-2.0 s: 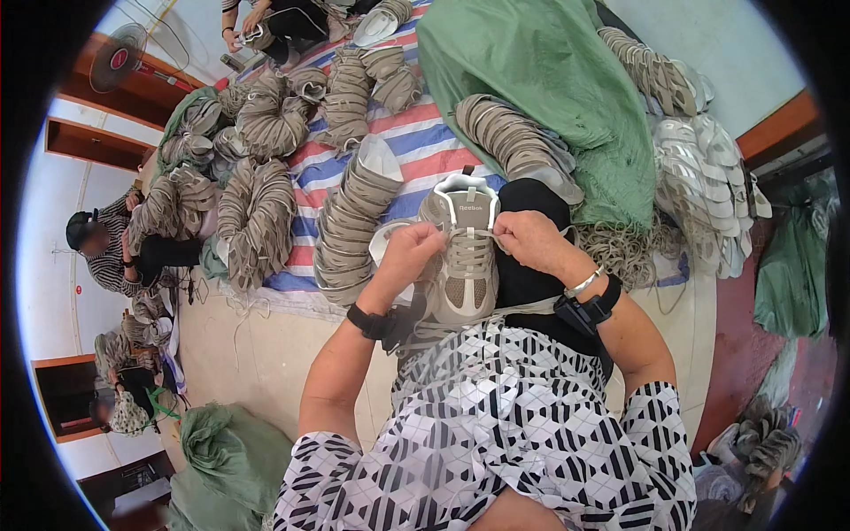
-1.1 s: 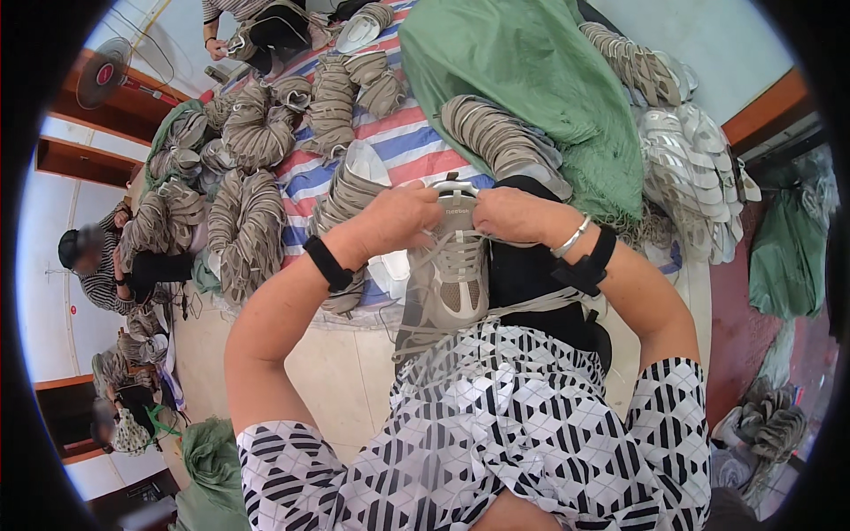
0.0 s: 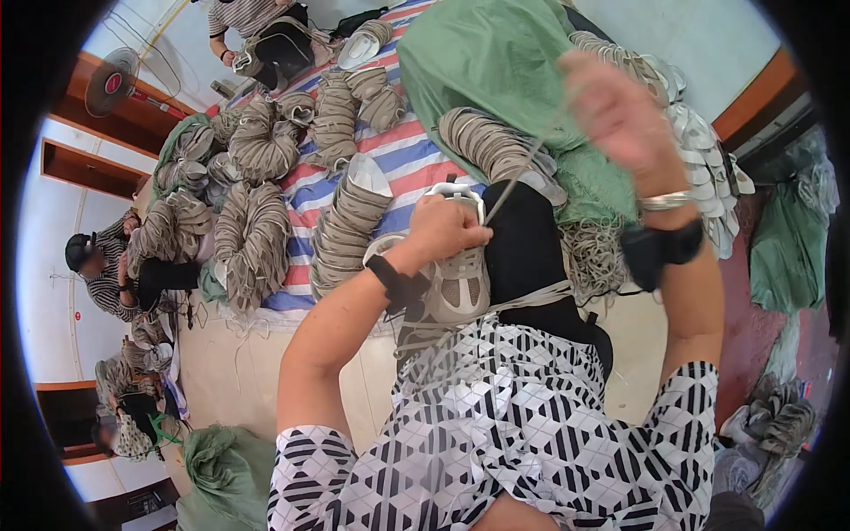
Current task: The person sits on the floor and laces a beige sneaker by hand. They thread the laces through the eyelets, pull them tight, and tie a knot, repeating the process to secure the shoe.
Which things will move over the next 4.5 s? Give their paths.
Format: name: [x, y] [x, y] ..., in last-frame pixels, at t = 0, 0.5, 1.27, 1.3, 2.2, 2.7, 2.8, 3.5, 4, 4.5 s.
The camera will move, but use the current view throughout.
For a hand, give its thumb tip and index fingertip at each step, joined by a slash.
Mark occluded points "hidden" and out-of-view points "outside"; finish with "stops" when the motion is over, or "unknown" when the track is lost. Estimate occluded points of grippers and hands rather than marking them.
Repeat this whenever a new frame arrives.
beige shoelace: [489, 223] [456, 237] [451, 252] [451, 251] [455, 233] [514, 219] [469, 233] [459, 236] [456, 237] [450, 240]
left hand: [485, 242]/[468, 238] [420, 237]/[428, 223] [424, 239]/[418, 230] [424, 239]/[419, 230] [424, 240]/[415, 236] [507, 225]/[514, 226] [461, 196]/[467, 192] [437, 250]/[431, 242] [432, 239]/[426, 232] [416, 225]/[408, 216]
right hand: [589, 72]/[566, 61] [556, 192]/[551, 185] [449, 230]/[445, 226] [448, 229]/[446, 224] [669, 132]/[666, 132] unknown

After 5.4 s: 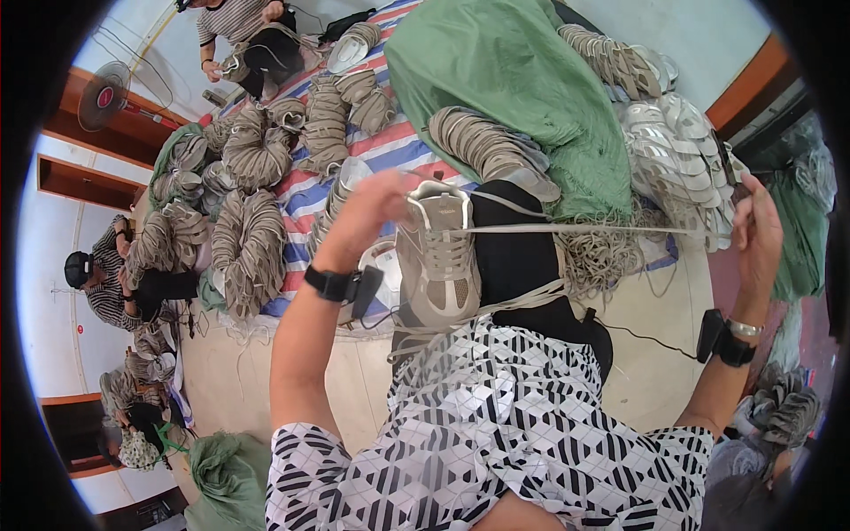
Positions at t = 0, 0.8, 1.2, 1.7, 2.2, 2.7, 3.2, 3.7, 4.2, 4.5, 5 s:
beige shoelace: [449, 234] [445, 234] [443, 236] [442, 236] [442, 237] [445, 237] [441, 230] [433, 242] [451, 232] [443, 231] [443, 229]
left hand: [402, 179]/[395, 196] [357, 217]/[365, 219] [408, 236]/[412, 246] [420, 227]/[415, 247] [421, 231]/[420, 211] [420, 238]/[415, 223] [410, 173]/[412, 179] [378, 160]/[382, 161] [435, 237]/[426, 232] [399, 223]/[398, 226] [395, 220]/[402, 234]
right hand: [762, 190]/[742, 175] [485, 226]/[489, 227] [475, 225]/[480, 222] [479, 224]/[479, 228] [478, 225]/[468, 219] [471, 226]/[475, 220] [448, 184]/[450, 180] [406, 205]/[417, 201] [511, 108]/[496, 123] [533, 114]/[520, 130] [534, 121]/[525, 137]

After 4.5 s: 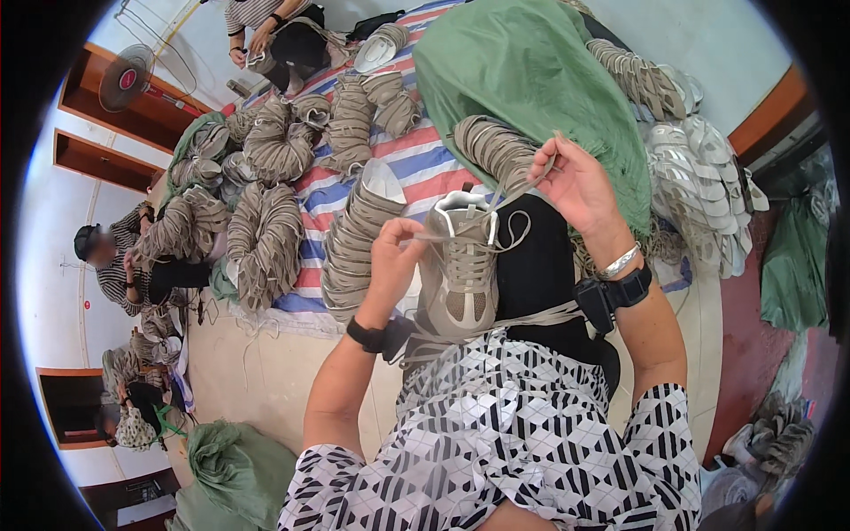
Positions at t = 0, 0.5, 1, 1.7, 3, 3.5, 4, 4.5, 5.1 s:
beige shoelace: [466, 244] [467, 243] [465, 245] [465, 240] [469, 245] [469, 245] [464, 270] [462, 239] [457, 244]
left hand: [421, 232]/[420, 235] [418, 229]/[424, 244] [419, 235]/[423, 232] [429, 236]/[434, 230] [440, 237]/[444, 232] [438, 238]/[442, 232] [473, 220]/[483, 208] [360, 220]/[372, 210] [303, 242]/[310, 232]
right hand: [563, 134]/[549, 149] [564, 141]/[554, 156] [566, 143]/[556, 158] [572, 150]/[561, 162] [623, 157]/[616, 161] [622, 132]/[613, 141] [458, 247]/[455, 238] [599, 195]/[588, 201] [575, 226]/[569, 228]

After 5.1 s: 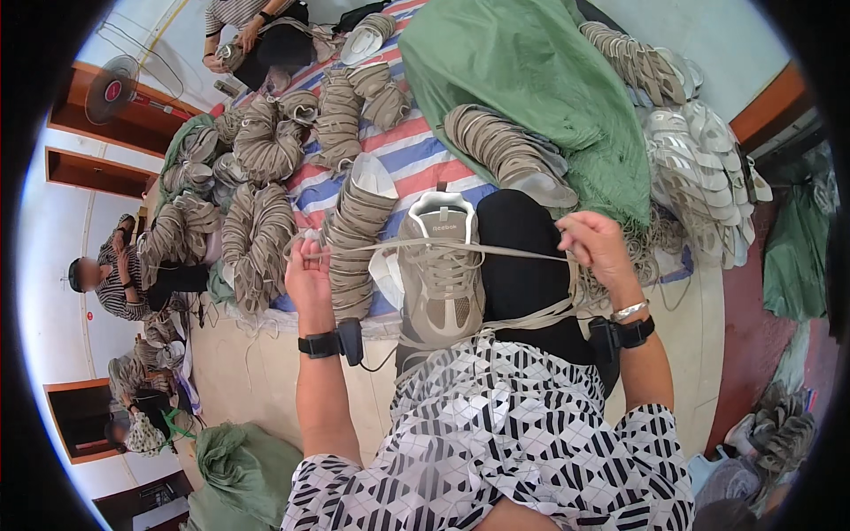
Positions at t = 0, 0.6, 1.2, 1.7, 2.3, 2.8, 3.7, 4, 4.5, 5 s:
left hand: [290, 249]/[298, 238] [406, 249]/[415, 254] [404, 232]/[413, 236] [414, 245]/[420, 262] [418, 233]/[428, 248] [424, 239]/[427, 246] [432, 236]/[426, 243] [409, 232]/[416, 252] [412, 234]/[427, 236] [436, 248]/[427, 237]
right hand: [567, 224]/[561, 226] [487, 234]/[492, 234] [483, 243]/[479, 239] [490, 241]/[488, 238] [527, 154]/[532, 151] [488, 211]/[491, 211] [446, 231]/[442, 227] [490, 193]/[496, 190] [481, 254]/[487, 245] [506, 227]/[501, 220]

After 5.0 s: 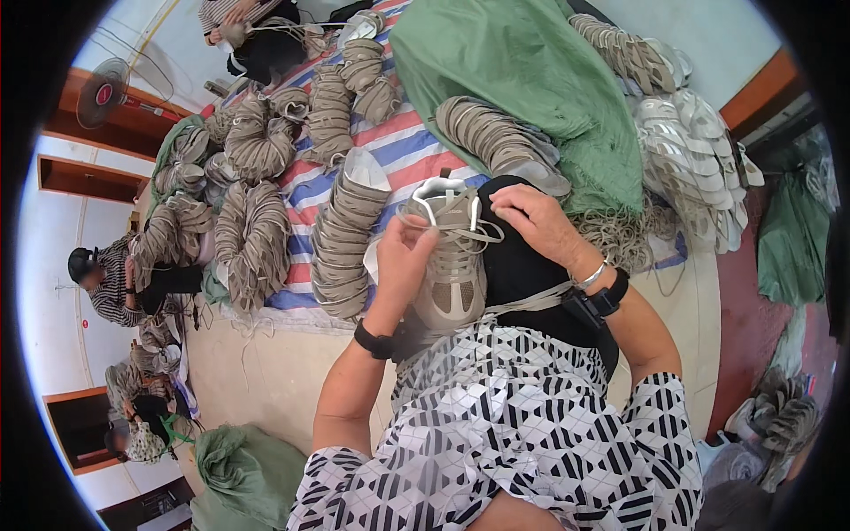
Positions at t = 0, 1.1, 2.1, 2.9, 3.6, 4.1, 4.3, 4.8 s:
beige sneaker upper with white collar: [449, 259] [396, 271] [402, 264] [412, 262] [295, 226] [453, 223] [466, 230] [460, 238]
beige shoelace: [456, 239] [392, 253] [407, 248] [414, 247] [274, 213] [466, 224] [482, 245] [473, 235]
beige sneaker upper with white collar: hidden hidden [403, 278] [403, 278] [403, 278] [403, 278] [409, 267] [376, 259]
left hand: [433, 234]/[424, 224] [347, 255]/[362, 255] [358, 247]/[384, 264] [346, 235]/[368, 234] [253, 258]/[265, 240] [387, 244]/[396, 244] [415, 227]/[415, 239] [337, 269]/[351, 256]
right hand: [504, 211]/[499, 205] [423, 239]/[425, 246] [405, 195]/[404, 192] [431, 182]/[431, 194] [400, 165]/[393, 170] [494, 194]/[483, 187] [503, 186]/[490, 184] [495, 182]/[482, 185]

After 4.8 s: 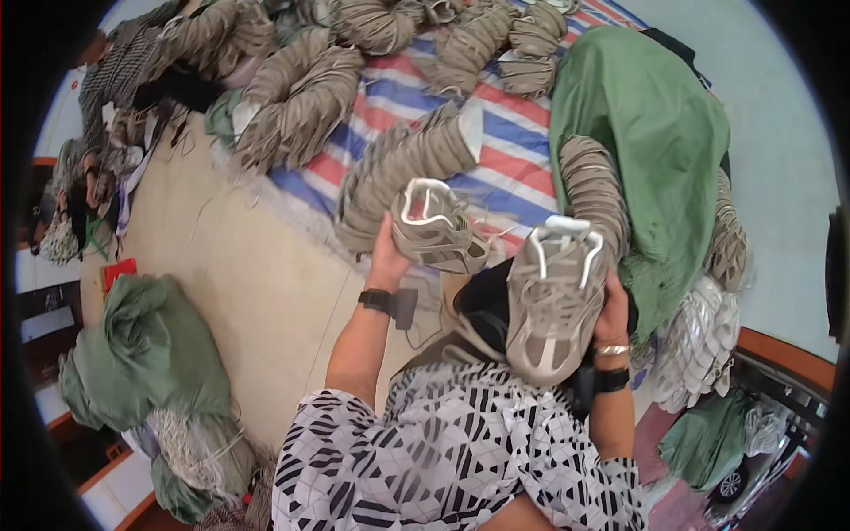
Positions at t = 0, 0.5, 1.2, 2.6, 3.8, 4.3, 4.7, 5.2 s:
beige sneaker upper with white collar: [555, 300] [543, 331] [479, 390] [453, 214] [425, 230] stops
beige sneaker upper with white collar: [438, 231] [408, 240] [469, 410] [454, 233] hidden hidden hidden hidden
unlaced beige sneaker upper: [602, 239] [602, 239] [602, 239] [602, 239] [647, 278] [572, 337] [544, 300] [529, 280]
left hand: [392, 212]/[416, 210] [376, 242]/[394, 219] [427, 408]/[453, 366] [434, 263]/[442, 245] [496, 242]/[490, 222] [571, 292]/[593, 281] [533, 257]/[557, 245] [535, 230]/[531, 223]
right hand: [606, 273]/[590, 260] [585, 376]/[572, 325] [529, 425]/[525, 390] [635, 291]/[638, 273] [672, 296]/[674, 285] [609, 352]/[605, 334] [559, 321]/[553, 313] [609, 258]/[605, 247]

